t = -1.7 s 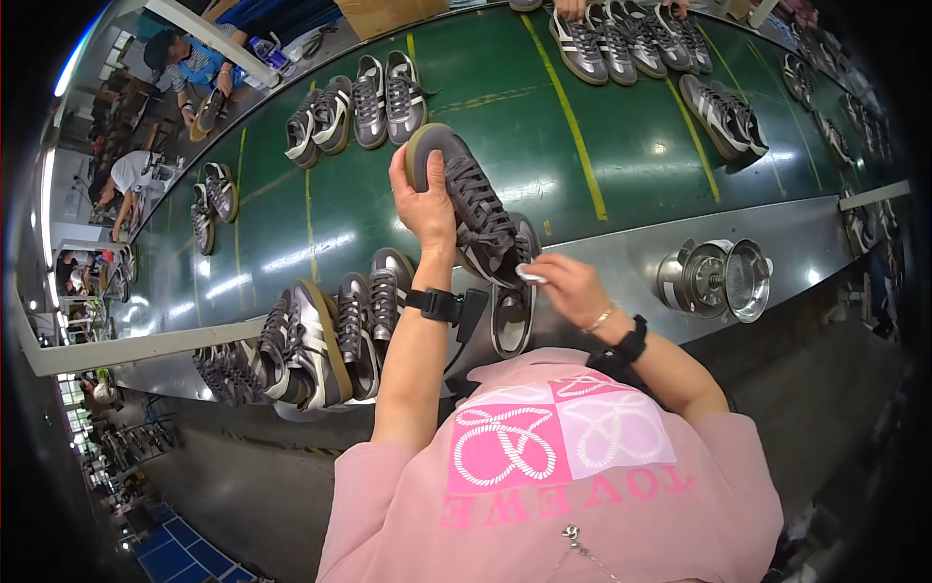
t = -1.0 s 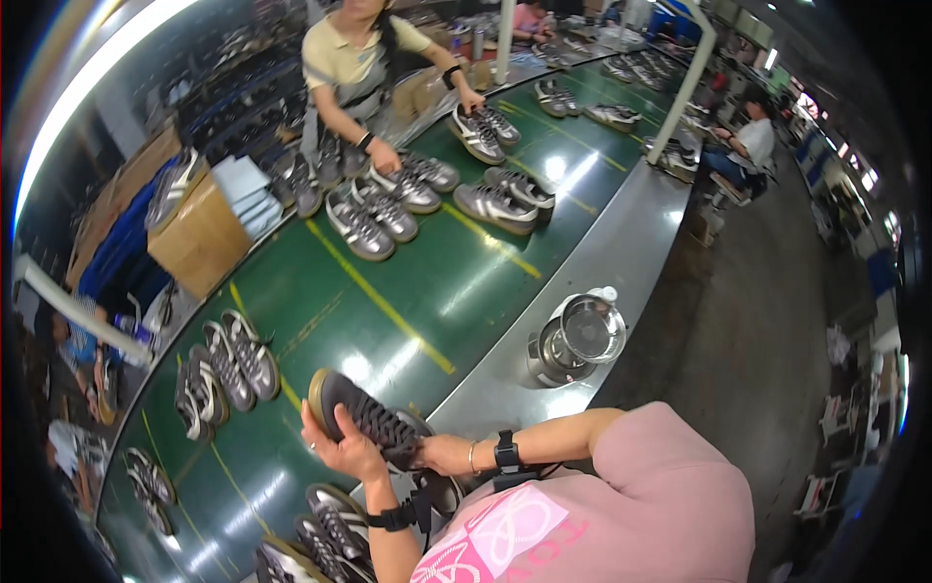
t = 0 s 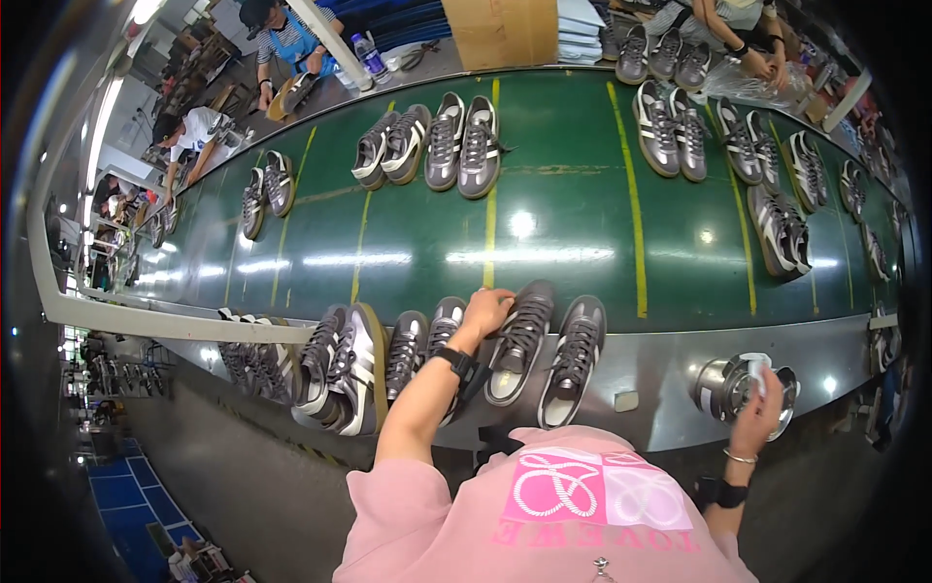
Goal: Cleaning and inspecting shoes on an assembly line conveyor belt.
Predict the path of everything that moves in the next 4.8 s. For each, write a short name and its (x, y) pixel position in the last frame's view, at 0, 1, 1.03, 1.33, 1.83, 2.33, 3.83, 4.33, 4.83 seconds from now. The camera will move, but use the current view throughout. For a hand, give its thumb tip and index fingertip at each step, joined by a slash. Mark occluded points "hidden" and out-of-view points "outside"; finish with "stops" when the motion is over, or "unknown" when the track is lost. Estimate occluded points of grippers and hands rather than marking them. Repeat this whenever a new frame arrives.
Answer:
grey sneaker with white stripes: (406, 143) (397, 140) (393, 142) (406, 214) (584, 361) (633, 414) (635, 400) (512, 230) (387, 159)
small white cloth: (757, 369) (789, 419) (787, 418) (786, 409) (638, 363) (619, 437) (627, 447) (697, 356) (746, 348)
left hand: (508, 295)/(503, 286) (395, 184)/(392, 171) (398, 185)/(397, 173) (412, 225)/(403, 214) (560, 421)/(552, 392) (611, 467)/(608, 438) (625, 463)/(623, 437) (527, 309)/(515, 279) (567, 266)/(563, 252)
right hand: (757, 385)/(764, 369) (785, 426)/(788, 415) (785, 425)/(788, 413) (781, 413)/(784, 401) (638, 369)/(632, 345) (632, 429)/(614, 430) (646, 445)/(631, 445) (700, 362)/(696, 353) (741, 358)/(742, 343)

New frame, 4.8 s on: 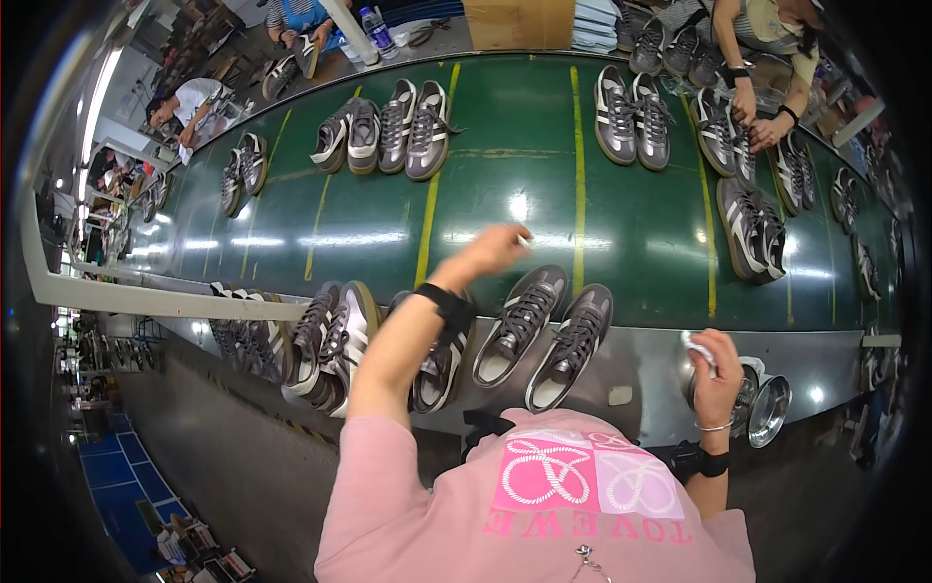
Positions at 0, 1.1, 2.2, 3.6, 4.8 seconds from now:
grey sneaker with white stripes: (520, 325) (526, 339) (529, 394) (529, 394) (483, 343)
grey sneaker with white stripes: (569, 347) (569, 347) (589, 319) (587, 329) (573, 370)
small white cloth: (698, 347) (769, 407) (763, 406) hidden (636, 381)
left hand: (528, 252)/(526, 239) (550, 313)/(538, 272) (607, 266)/(578, 238) (595, 295)/(569, 271) (509, 280)/(483, 270)
right hand: (692, 356)/(694, 341) (767, 408)/(772, 398) (760, 411)/(773, 395) (562, 372)/(562, 364) (640, 394)/(637, 374)

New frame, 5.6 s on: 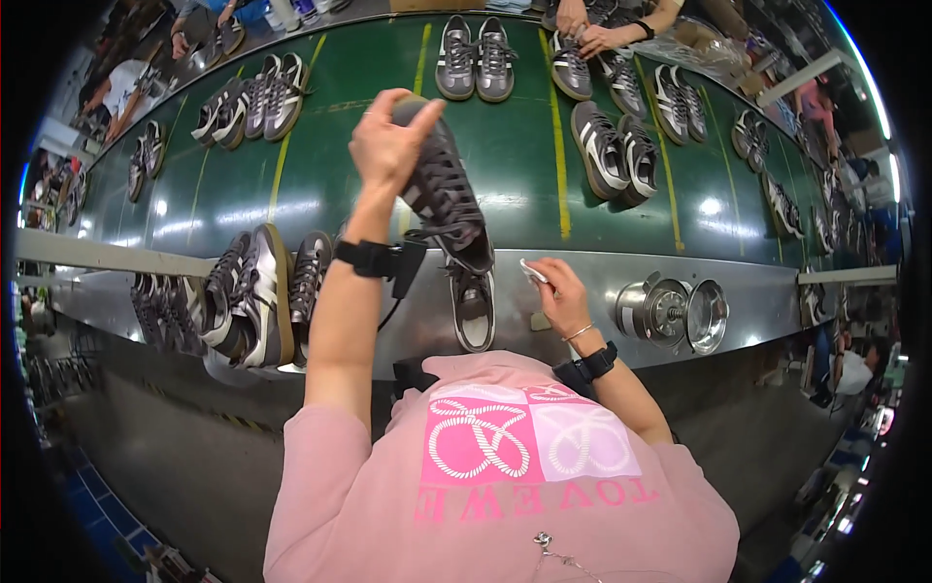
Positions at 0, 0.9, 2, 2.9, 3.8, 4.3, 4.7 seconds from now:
grey sneaker with white stripes: (443, 182) (481, 183) (409, 214) (428, 278) stops
small white cloth: (533, 271) (487, 272) (644, 280) (725, 332) stops
left hand: (441, 106)/(412, 99) (509, 123)/(475, 103) (391, 133)/(378, 131) (430, 293)/(422, 279) (463, 332)/(449, 305) (455, 341)/(452, 310) (454, 339)/(452, 319)
right hand: (543, 281)/(530, 264) (498, 276)/(486, 267) (649, 304)/(644, 279) (532, 301)/(535, 280) (503, 304)/(497, 294) (507, 328)/(502, 306) (500, 330)/(505, 325)

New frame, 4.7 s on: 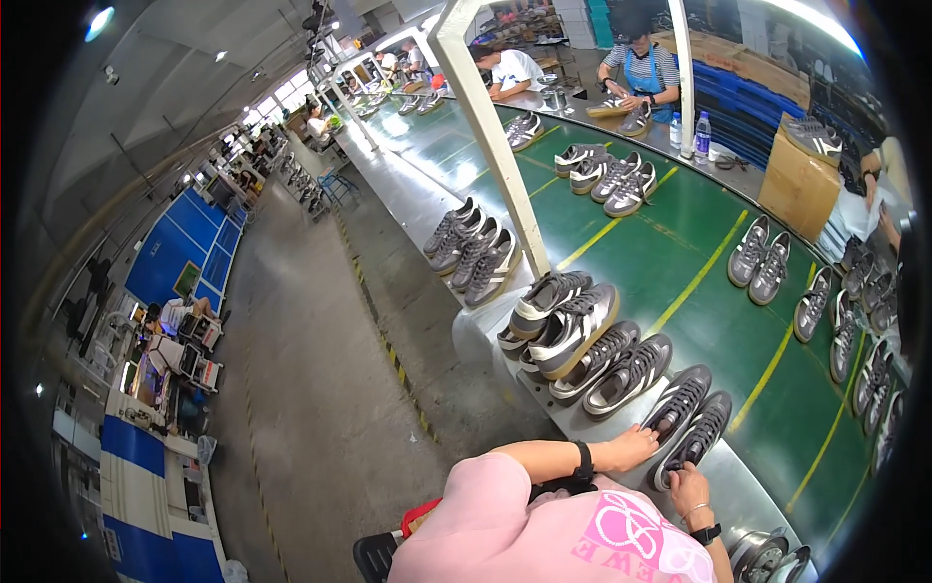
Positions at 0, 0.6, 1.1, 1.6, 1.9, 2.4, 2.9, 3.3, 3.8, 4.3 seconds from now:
grey sneaker with white stripes: (674, 408) (674, 408) (674, 408) (674, 408) (674, 408) (674, 408) (674, 409) (691, 406) (695, 382) (663, 407)
grey sneaker with white stripes: (695, 439) (695, 439) (695, 439) (695, 439) (695, 439) (695, 439) (692, 438) (721, 421) (731, 400) (708, 417)
left hand: (639, 459)/(650, 446) (637, 461)/(661, 440) (641, 464)/(660, 434) (642, 468)/(660, 439) (643, 466)/(662, 437) (654, 438)/(665, 410) (647, 434)/(658, 402) (686, 394)/(681, 385) (684, 368)/(684, 369) (631, 408)/(635, 409)
right hand: (671, 477)/(675, 477) (689, 473)/(693, 460) (687, 473)/(690, 465) (680, 468)/(679, 470) (679, 471)/(679, 470) (678, 472)/(679, 468) (683, 473)/(708, 458) (740, 442)/(739, 430) (744, 424)/(740, 412) (694, 473)/(689, 471)

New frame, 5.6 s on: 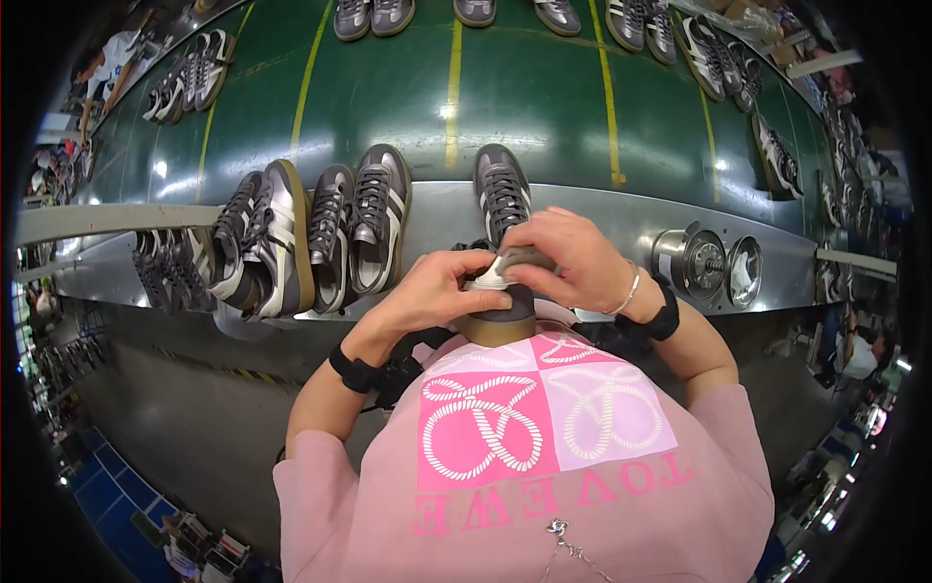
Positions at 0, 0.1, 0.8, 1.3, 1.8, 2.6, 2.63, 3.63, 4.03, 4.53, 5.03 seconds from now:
grey sneaker with white stripes: (492, 294) (491, 295) (506, 294) (493, 291) (489, 296) (444, 221) stops
grey sneaker with white stripes: (502, 197) (502, 197) (502, 197) (502, 197) (502, 197) (502, 197) (502, 197) (534, 274) (528, 269) (500, 207) (488, 210)
small beige eraser block: (517, 262) (497, 268) (504, 262) (550, 244) (498, 266) (563, 246) (565, 247) (592, 244) (585, 237) (573, 249) (570, 241)
left hand: (504, 302)/(506, 274) (508, 300)/(509, 271) (526, 298)/(524, 270) (503, 319)/(505, 287) (496, 318)/(504, 286) (467, 298)/(475, 273) (477, 297)/(488, 272) (508, 313)/(519, 284) (535, 302)/(541, 269) (501, 292)/(508, 270) (470, 295)/(481, 262)
right hand: (516, 274)/(510, 247) (503, 278)/(496, 257) (517, 271)/(505, 254) (539, 263)/(536, 242) (505, 279)/(499, 260) (555, 246)/(557, 239) (556, 247)/(557, 241) (589, 241)/(584, 232) (580, 238)/(576, 227) (571, 255)/(574, 242) (570, 247)/(568, 231)

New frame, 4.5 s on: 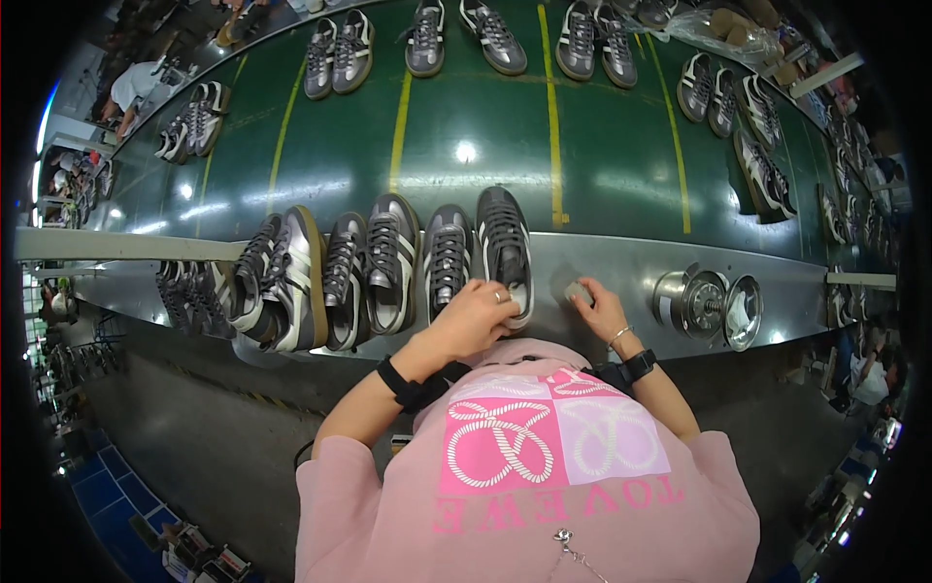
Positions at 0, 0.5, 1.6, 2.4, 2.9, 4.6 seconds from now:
grey sneaker with white stripes: (447, 262) (447, 262) (244, 68) (256, 79) stops
grey sneaker with white stripes: (504, 255) (494, 256) (275, 47) (290, 46) stops
grey sneaker with white stripes: (320, 58) (320, 58) (320, 58) (316, 61) (324, 37) (472, 277)
grey sneaker with white stripes: (352, 51) (352, 51) (352, 51) (355, 48) (365, 33) (522, 254)
small white cloth: (740, 312) (740, 312) (740, 312) (740, 312) (740, 312) (758, 304)
small beige eraser block: (577, 293) (574, 285) hidden hidden hidden (650, 309)
left hand: (502, 336)/(509, 315) (475, 338)/(486, 307) (262, 70)/(253, 65) (363, 45)/(342, 34) (365, 48)/(347, 43) (542, 193)/(518, 177)
right hand: (573, 299)/(577, 286) (574, 291)/(572, 275) (550, 252)/(551, 279) (568, 265)/(570, 295) (569, 254)/(570, 287) (755, 312)/(759, 303)

